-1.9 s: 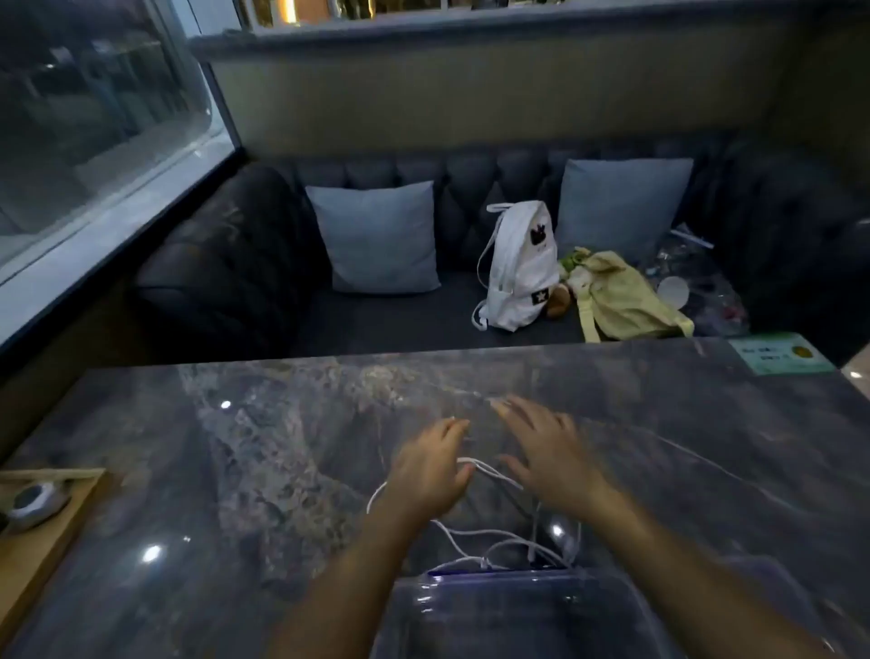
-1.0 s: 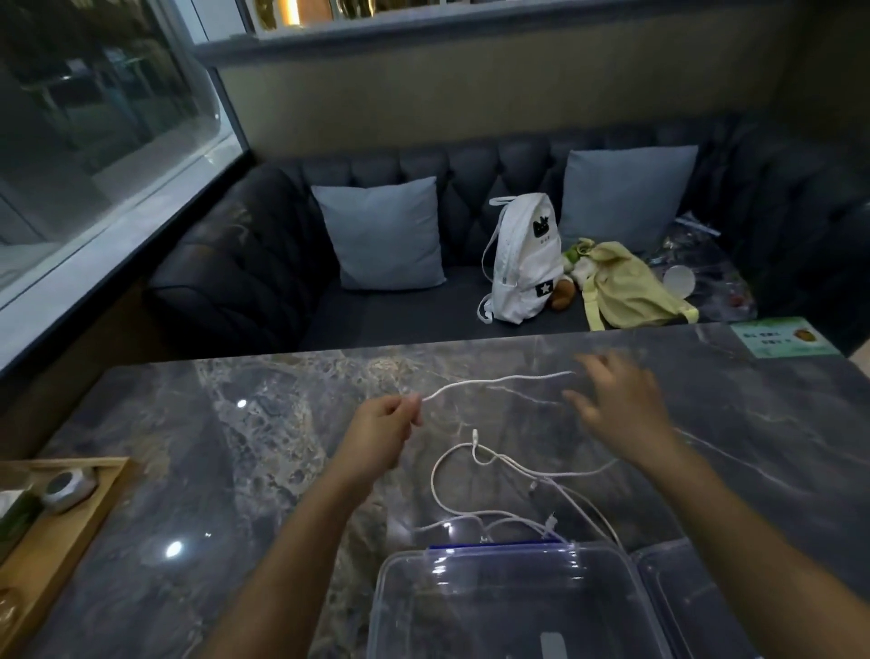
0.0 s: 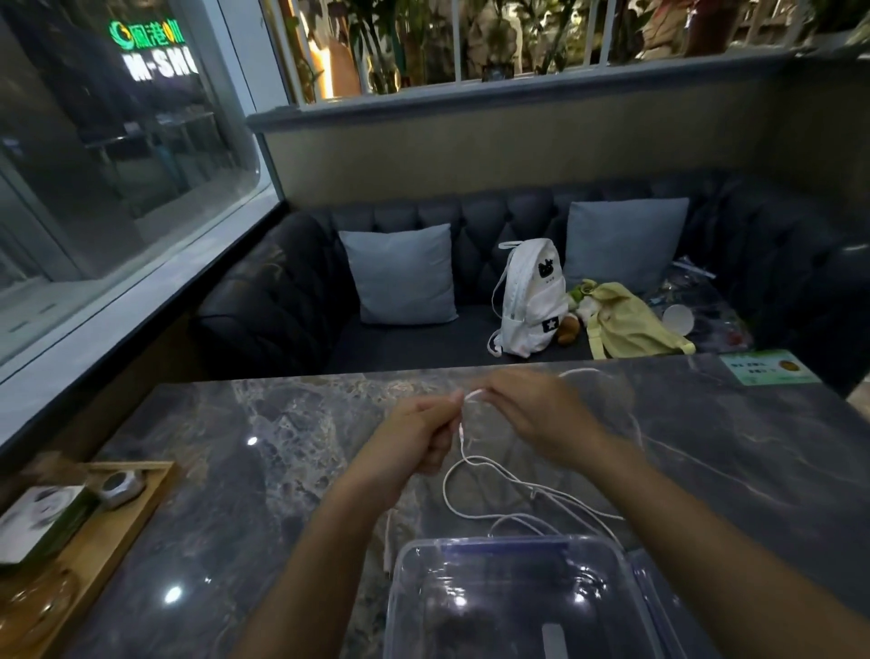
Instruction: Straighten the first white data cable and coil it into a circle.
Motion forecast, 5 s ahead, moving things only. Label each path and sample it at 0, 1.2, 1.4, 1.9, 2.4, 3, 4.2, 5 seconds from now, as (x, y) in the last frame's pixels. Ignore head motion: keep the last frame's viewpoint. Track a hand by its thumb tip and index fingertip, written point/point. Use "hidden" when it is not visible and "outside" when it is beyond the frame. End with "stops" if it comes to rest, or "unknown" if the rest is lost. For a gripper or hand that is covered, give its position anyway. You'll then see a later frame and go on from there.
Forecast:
white data cable: (478, 394) (497, 396) (495, 407) (447, 476) (449, 459) (445, 479) (461, 469) (475, 491)
left hand: (462, 393)/(449, 429) (320, 395)/(324, 398) (334, 398)/(343, 406) (416, 426)/(436, 453) (424, 429)/(401, 478) (442, 445)/(441, 496) (456, 469)/(448, 522) (444, 463)/(417, 518)
right hand: (476, 393)/(472, 389) (556, 407)/(545, 409) (555, 420)/(546, 422) (469, 459)/(462, 461) (436, 451)/(430, 453) (440, 468)/(453, 483) (457, 466)/(455, 471) (461, 459)/(465, 487)

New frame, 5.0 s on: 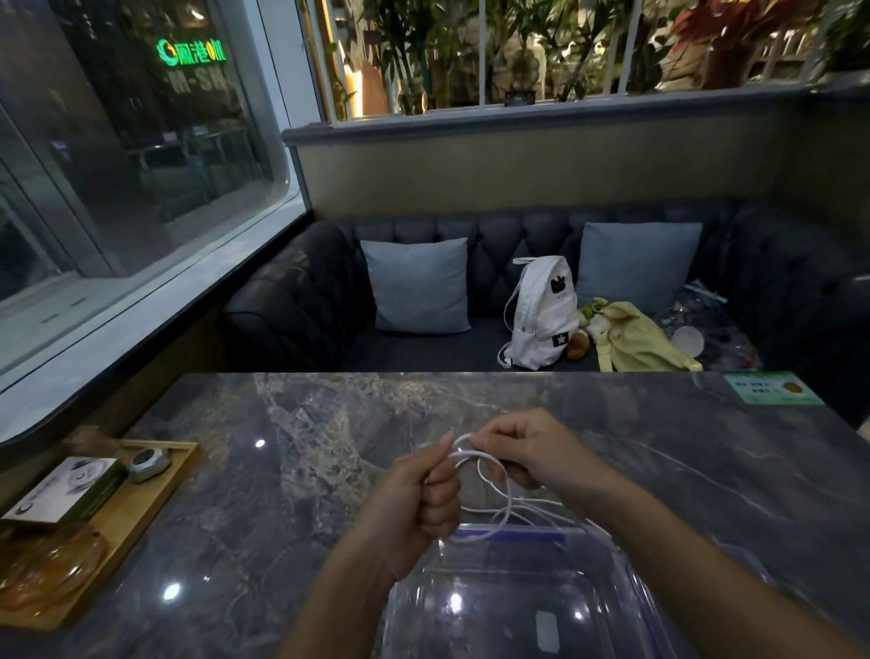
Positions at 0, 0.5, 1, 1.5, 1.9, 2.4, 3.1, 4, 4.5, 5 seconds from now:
white data cable: (478, 459) (459, 441) (370, 443) (432, 508) (448, 486) (423, 459) (328, 437) (420, 495) (409, 468) (426, 478)
left hand: (451, 437)/(426, 481) (427, 441)/(402, 489) (327, 404)/(333, 420) (433, 440)/(473, 458) (424, 450)/(427, 494) (374, 436)/(361, 496) (256, 398)/(257, 440) (430, 451)/(425, 508) (360, 417)/(333, 472) (413, 431)/(372, 472)
right hand: (467, 436)/(469, 460) (513, 418)/(499, 418) (498, 520)/(475, 507) (430, 475)/(416, 470) (443, 450)/(441, 445) (492, 426)/(475, 402) (492, 488)/(443, 446) (432, 478)/(433, 475) (478, 466)/(481, 486) (455, 444)/(442, 413)

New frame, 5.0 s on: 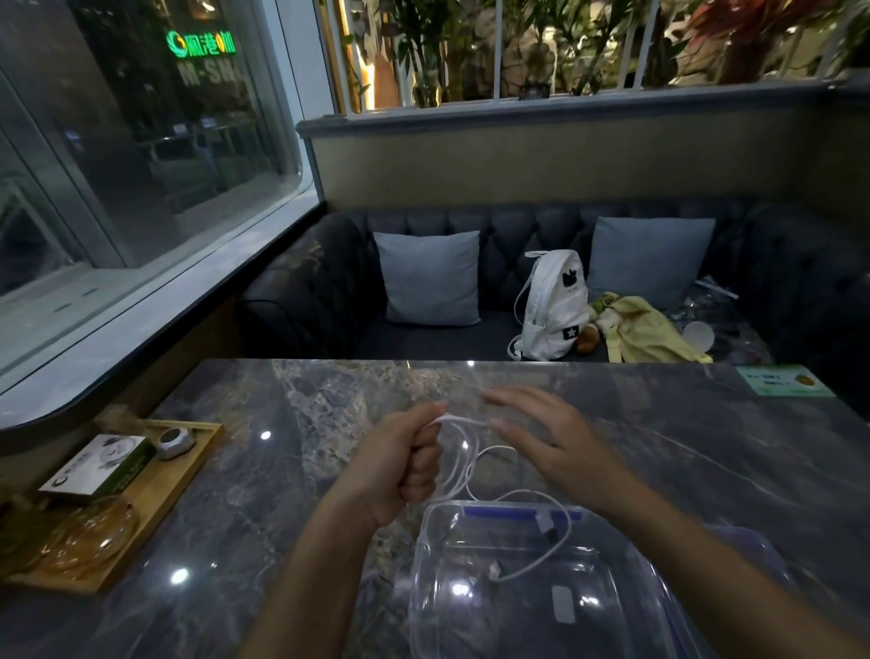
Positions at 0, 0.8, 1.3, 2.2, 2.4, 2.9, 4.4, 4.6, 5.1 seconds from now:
white data cable: (458, 448) (471, 456) (474, 454) (484, 479) (492, 482) (504, 502) (524, 507) (522, 494) (522, 504)
left hand: (445, 405)/(407, 441) (463, 407)/(472, 451) (454, 402)/(437, 433) (468, 430)/(457, 466) (478, 437)/(462, 470) (488, 444)/(471, 484) (484, 469)/(494, 483) (484, 495)/(504, 483) (460, 510)/(464, 518)
right hand: (486, 417)/(472, 389) (483, 416)/(480, 441) (502, 465)/(511, 473) (489, 489)/(493, 488) (498, 486)/(495, 453) (505, 514)/(503, 502) (513, 462)/(514, 480) (513, 447)/(517, 468) (513, 463)/(514, 464)

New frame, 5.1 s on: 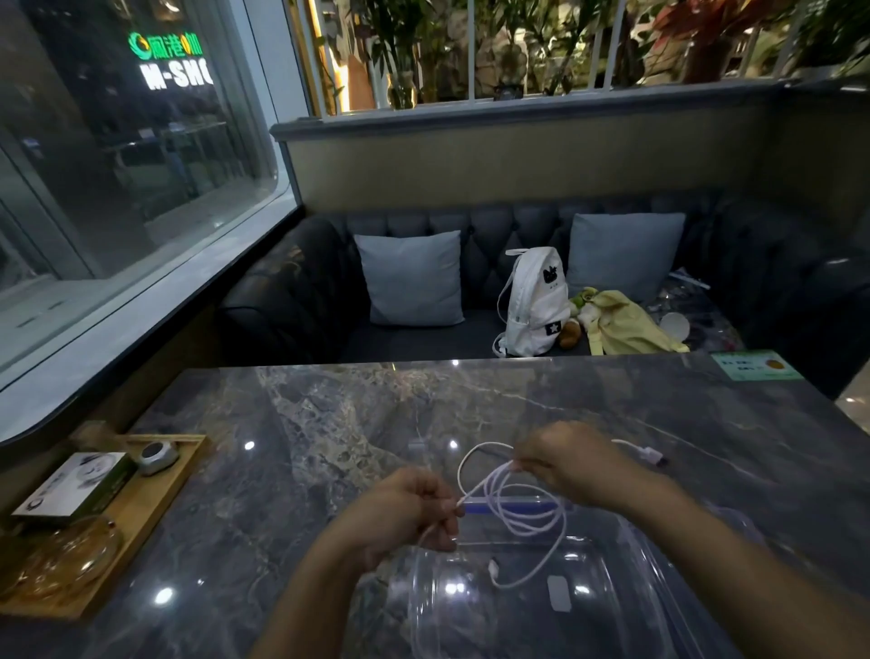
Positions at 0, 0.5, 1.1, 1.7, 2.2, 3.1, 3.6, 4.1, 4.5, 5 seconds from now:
white data cable: (517, 497) (500, 485) (502, 463) (491, 455) (503, 456) (509, 438) (507, 453) (519, 448) (506, 454) (503, 455)
left hand: (456, 507)/(461, 514) (497, 480)/(490, 488) (503, 477)/(487, 448) (462, 474)/(485, 482) (451, 468)/(439, 475) (472, 427)/(495, 433) (474, 432)/(492, 455) (480, 425)/(502, 447) (470, 436)/(489, 456) (471, 440)/(489, 465)
right hand: (506, 457)/(507, 458) (493, 439)/(510, 459) (503, 431)/(515, 453) (530, 462)/(519, 459) (534, 464)/(528, 455) (508, 441)/(504, 443) (506, 471)/(508, 446) (533, 424)/(534, 425) (541, 412)/(537, 427) (518, 429)/(516, 433)

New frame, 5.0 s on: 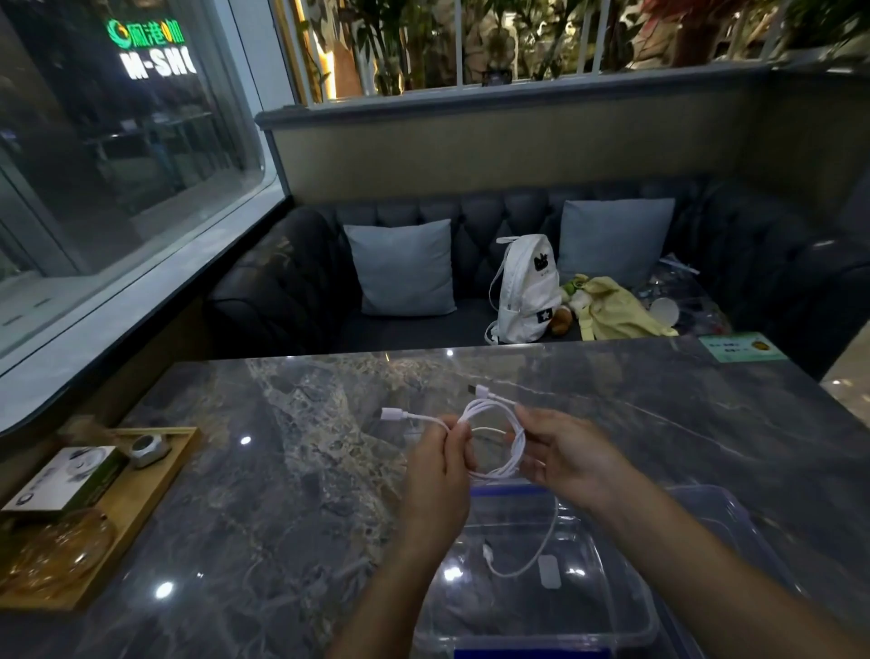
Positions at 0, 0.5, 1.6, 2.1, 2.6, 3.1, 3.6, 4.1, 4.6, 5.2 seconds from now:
white data cable: (491, 436) (476, 442) (504, 478) (523, 496) (505, 496) (541, 518) (542, 515) (521, 515) (531, 515) (544, 516)
left hand: (459, 423)/(477, 447) (444, 419)/(463, 439) (475, 440)/(495, 468) (491, 468)/(513, 484) (474, 458)/(465, 455) (511, 499)/(532, 513) (539, 500)/(536, 486) (500, 458)/(517, 507) (514, 465)/(524, 495) (514, 473)/(524, 490)
right hand: (506, 411)/(504, 415) (491, 425)/(474, 437) (521, 468)/(516, 466) (539, 452)/(542, 454) (522, 459)/(525, 463) (541, 470)/(549, 468) (532, 470)/(544, 471) (517, 472)/(524, 476) (533, 475)/(520, 478) (532, 476)/(539, 463)

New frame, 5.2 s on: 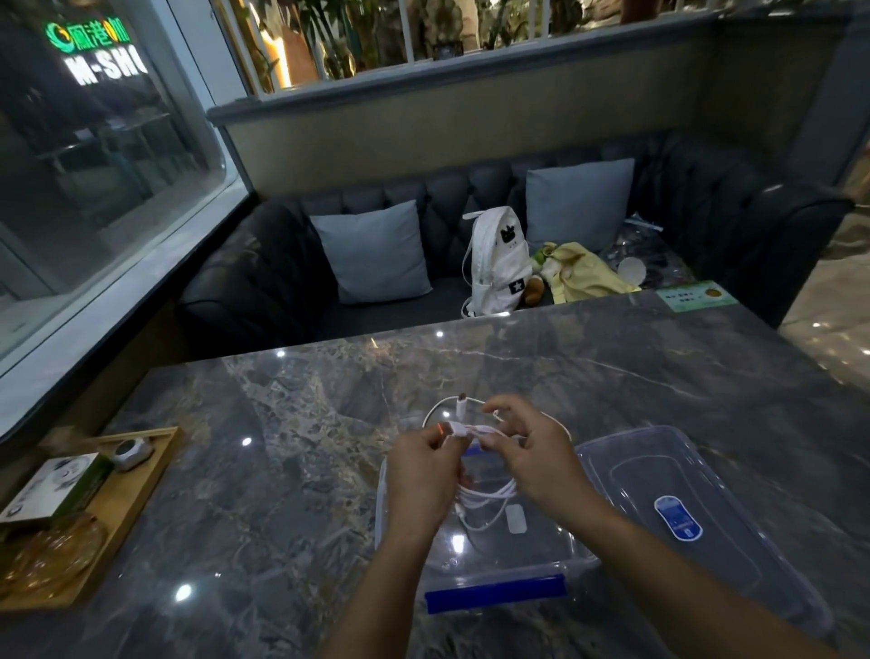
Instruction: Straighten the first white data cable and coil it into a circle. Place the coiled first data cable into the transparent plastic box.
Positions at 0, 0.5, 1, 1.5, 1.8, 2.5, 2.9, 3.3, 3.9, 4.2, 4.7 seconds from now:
white data cable: (481, 461) (500, 438) (533, 457) (514, 465) (496, 460) (441, 491) (448, 490) (442, 484) (442, 471) stops
white data cable: (442, 402) (442, 402) (442, 402) (442, 402) (442, 402) (442, 402) (442, 402) (442, 402) (442, 402) (490, 385) (481, 368)
left hand: (461, 428)/(472, 443) (460, 402)/(470, 447) (460, 428)/(492, 453) (452, 452)/(473, 466) (421, 446)/(450, 472) (404, 484)/(404, 477) (417, 489)/(425, 485) (416, 497)/(414, 494) (458, 465)/(460, 454) (517, 498)/(519, 485) (438, 374)/(444, 403)
right hand: (474, 428)/(474, 414) (475, 428)/(463, 406) (491, 443)/(488, 439) (491, 469)/(475, 455) (479, 474)/(474, 466) (438, 519)/(436, 516) (453, 519)/(447, 519) (444, 522)/(436, 516) (484, 487)/(466, 475) (523, 455)/(517, 461) (483, 388)/(487, 399)

